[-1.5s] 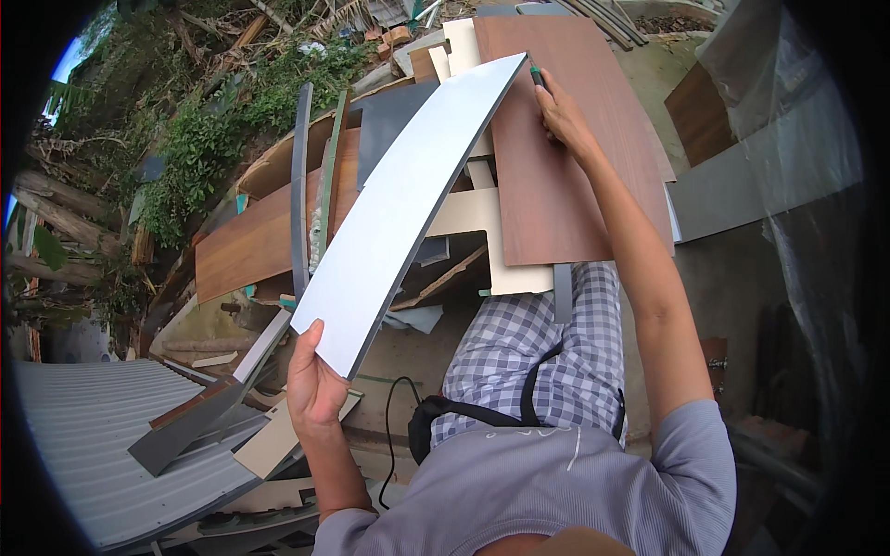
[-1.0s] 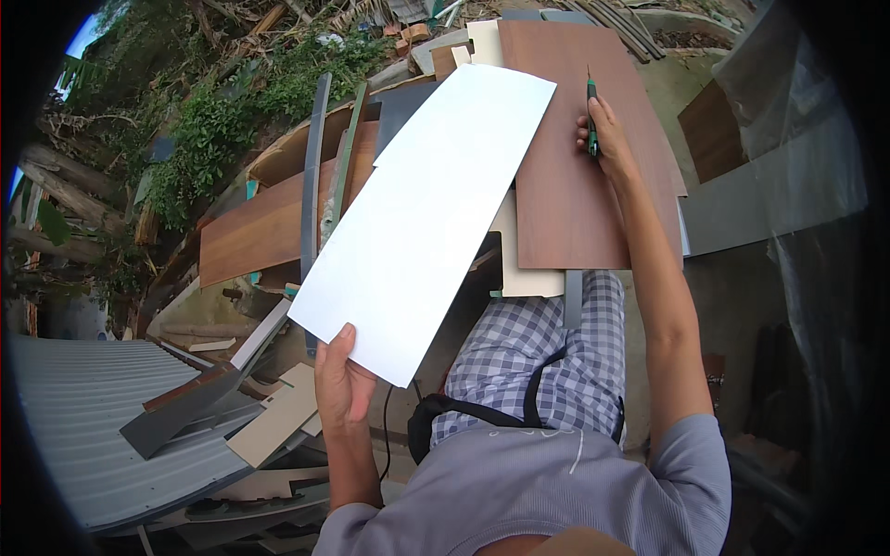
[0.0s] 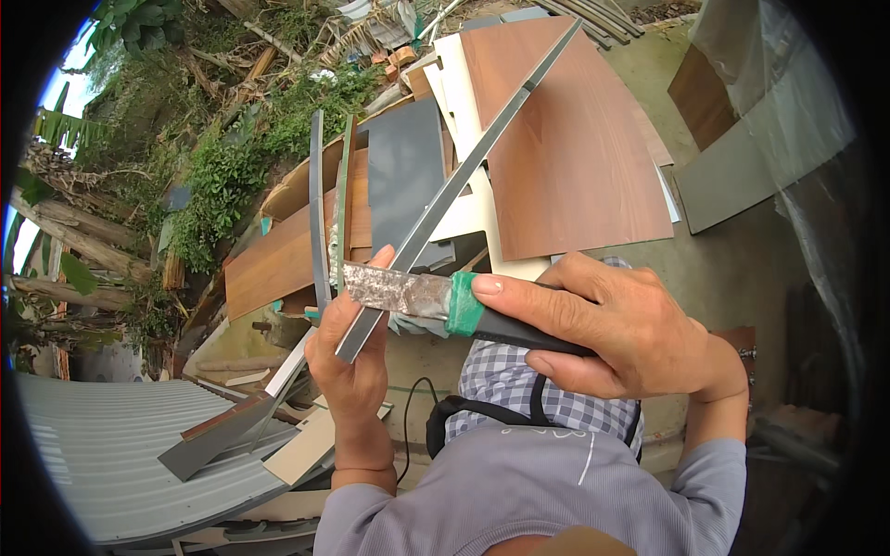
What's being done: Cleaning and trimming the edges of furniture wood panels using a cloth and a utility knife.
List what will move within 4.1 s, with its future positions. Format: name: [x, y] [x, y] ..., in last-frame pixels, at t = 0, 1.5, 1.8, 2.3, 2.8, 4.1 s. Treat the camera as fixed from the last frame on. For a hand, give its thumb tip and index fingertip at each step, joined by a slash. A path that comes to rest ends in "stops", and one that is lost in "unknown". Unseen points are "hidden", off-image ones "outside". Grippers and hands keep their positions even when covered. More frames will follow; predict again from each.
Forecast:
green and black utility knife: [480, 309] [553, 145] [578, 90] [582, 53] [596, 33] [530, 243]
white panel with gray edges: [466, 170] [465, 164] [463, 156] [446, 152] [438, 154] [517, 129]
left hand: [388, 312]/[373, 279] [378, 314]/[367, 282] [374, 313]/[364, 283] [349, 304]/[337, 284] [340, 309]/[330, 291] [501, 213]/[494, 206]
right hand: [551, 363]/[491, 282] [599, 187]/[566, 121] [596, 117]/[579, 78] [595, 73]/[587, 45] [602, 47]/[595, 28] [567, 279]/[536, 229]

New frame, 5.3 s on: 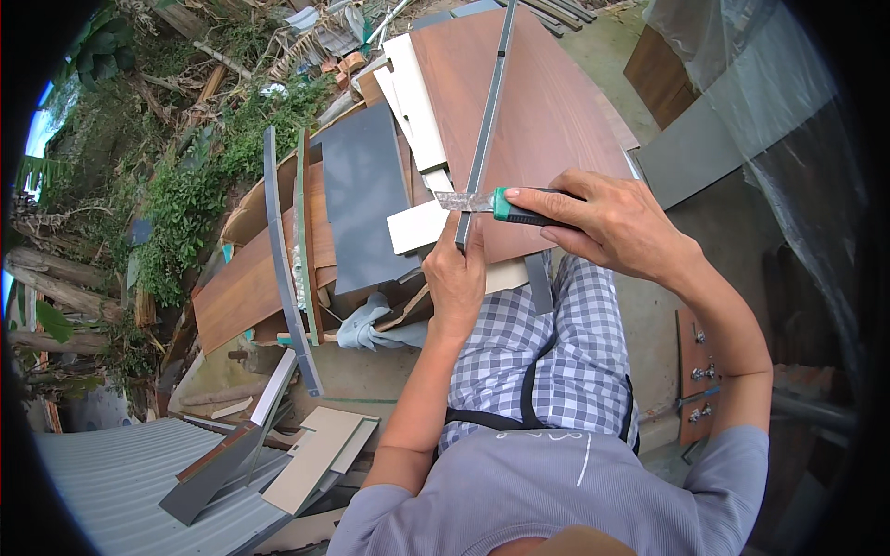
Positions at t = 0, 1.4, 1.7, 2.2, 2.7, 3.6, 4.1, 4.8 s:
green and black utility knife: [509, 207] [516, 106] [504, 126] [531, 74] [507, 118] [522, 93] [523, 99] [585, 187]
white panel with gray edges: [489, 118] [480, 119] [479, 112] [481, 116] [478, 128] [484, 119] [486, 121] [403, 136]
left hand: [477, 225]/[457, 199] [469, 220]/[458, 210] [467, 221]/[461, 220] [471, 220]/[460, 212] [467, 224]/[457, 216] [473, 223]/[455, 202] [476, 223]/[459, 204] [345, 217]/[357, 200]
right hand: [559, 227]/[518, 187] [551, 127]/[519, 91] [544, 138]/[509, 103] [556, 95]/[533, 60] [544, 128]/[512, 93] [552, 107]/[528, 75] [554, 112]/[528, 79] [586, 209]/[574, 200]

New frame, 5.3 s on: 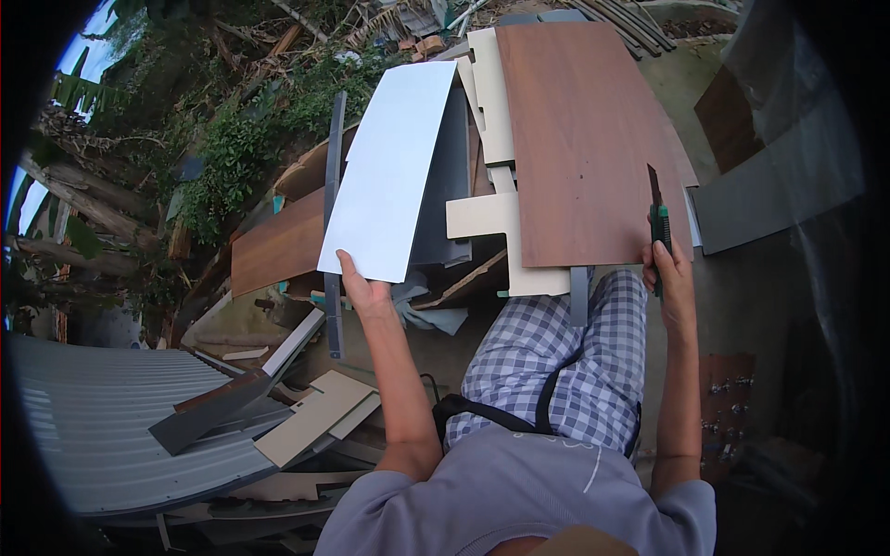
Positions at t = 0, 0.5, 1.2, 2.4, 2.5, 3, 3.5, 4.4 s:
green and black utility knife: [659, 225] [681, 237] [715, 273] [666, 252] [637, 254] [577, 225] [589, 81] outside
white panel with gray edges: [392, 164] [412, 175] [412, 189] stops
large brown wood-grain panel: [584, 146] [584, 146] [584, 146] [554, 162] [548, 168] [510, 166] [483, 155] [427, 130]
left hand: [338, 249]/[350, 233] [374, 272]/[392, 263] [545, 287]/[525, 243] [493, 283]/[500, 248] [488, 292]/[493, 262] [472, 294]/[464, 261] [480, 309]/[450, 268] [434, 309]/[417, 283]
right hand: [657, 241]/[646, 231] [673, 254]/[663, 244] [710, 277]/[709, 258] [648, 269]/[652, 230] [624, 275]/[634, 226] [585, 245]/[581, 194] [604, 104]/[592, 65] outside/[553, 0]

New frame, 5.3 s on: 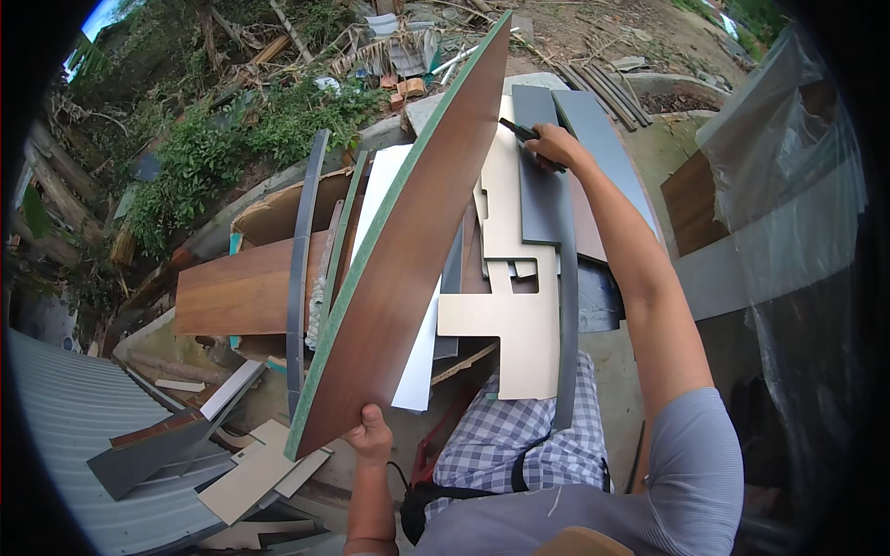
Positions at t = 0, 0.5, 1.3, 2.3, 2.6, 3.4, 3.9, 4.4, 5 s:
green and black utility knife: [530, 136] [597, 209] hidden hidden hidden hidden outside [562, 142] [578, 211]
large brown wood-grain panel: [403, 250] [373, 224] [472, 12] [469, 26] [458, 4] outside outside [453, 4] [465, 58]
left hand: [369, 411]/[351, 376] [338, 349]/[321, 305] unknown
right hand: [530, 145]/[534, 148] [601, 235]/[599, 200] unknown

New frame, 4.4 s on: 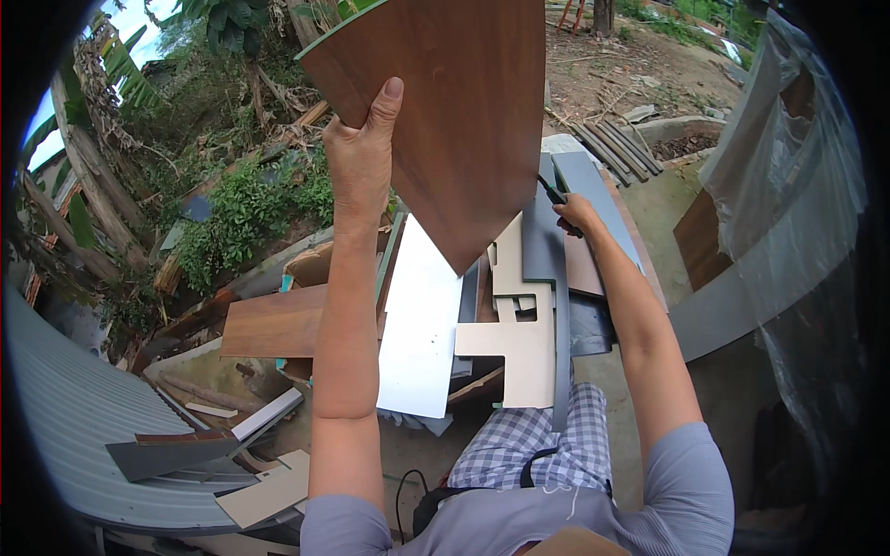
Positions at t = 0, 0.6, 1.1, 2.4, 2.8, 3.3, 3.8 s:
green and black utility knife: [556, 199] [568, 253] [606, 295] [591, 333] [600, 349] [604, 381] [624, 405]
large brown wood-grain panel: [452, 111] [462, 149] [324, 246] [392, 355] [404, 340] stops
left hand: [395, 78]/[398, 79] [404, 104]/[390, 87] [301, 314]/[267, 289] [391, 429]/[412, 420] [398, 419]/[429, 418] [557, 427]/[576, 391] [564, 413]/[578, 393]
right hand: [553, 205]/[557, 210] [562, 258]/[561, 264] [600, 300]/[590, 295] [586, 337]/[579, 331] [595, 353]/[588, 346] [597, 387]/[590, 378] [617, 410]/[612, 401]

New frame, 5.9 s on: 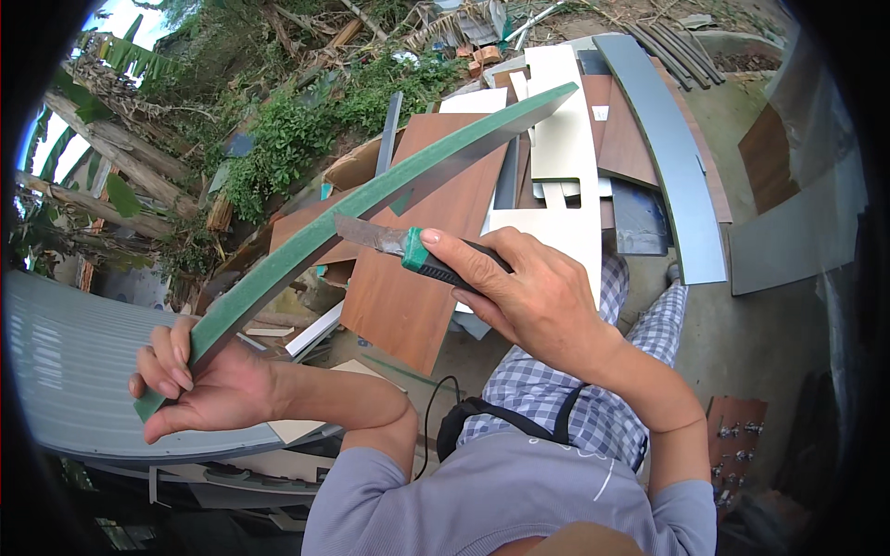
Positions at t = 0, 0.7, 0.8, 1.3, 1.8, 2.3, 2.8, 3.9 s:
green and black utility knife: [424, 254] [558, 124] [571, 114] [583, 120] [576, 127] [639, 134] [662, 54] outside
long notched dark gray panel: [375, 195] [390, 192] [392, 191] [390, 194] [387, 189] [356, 104] [439, 7] [452, 1]
left hand: [148, 444]/[138, 388] [155, 410]/[159, 361] [157, 404]/[162, 358] [163, 387]/[174, 348] [162, 375]/[172, 334] [67, 356]/[49, 238] unknown
right hand: [474, 295]/[434, 236] [567, 150]/[563, 116] [576, 137]/[575, 108] [584, 111]/[576, 112] [577, 121]/[571, 128] [644, 131]/[635, 134] [674, 58]/[654, 39] unknown

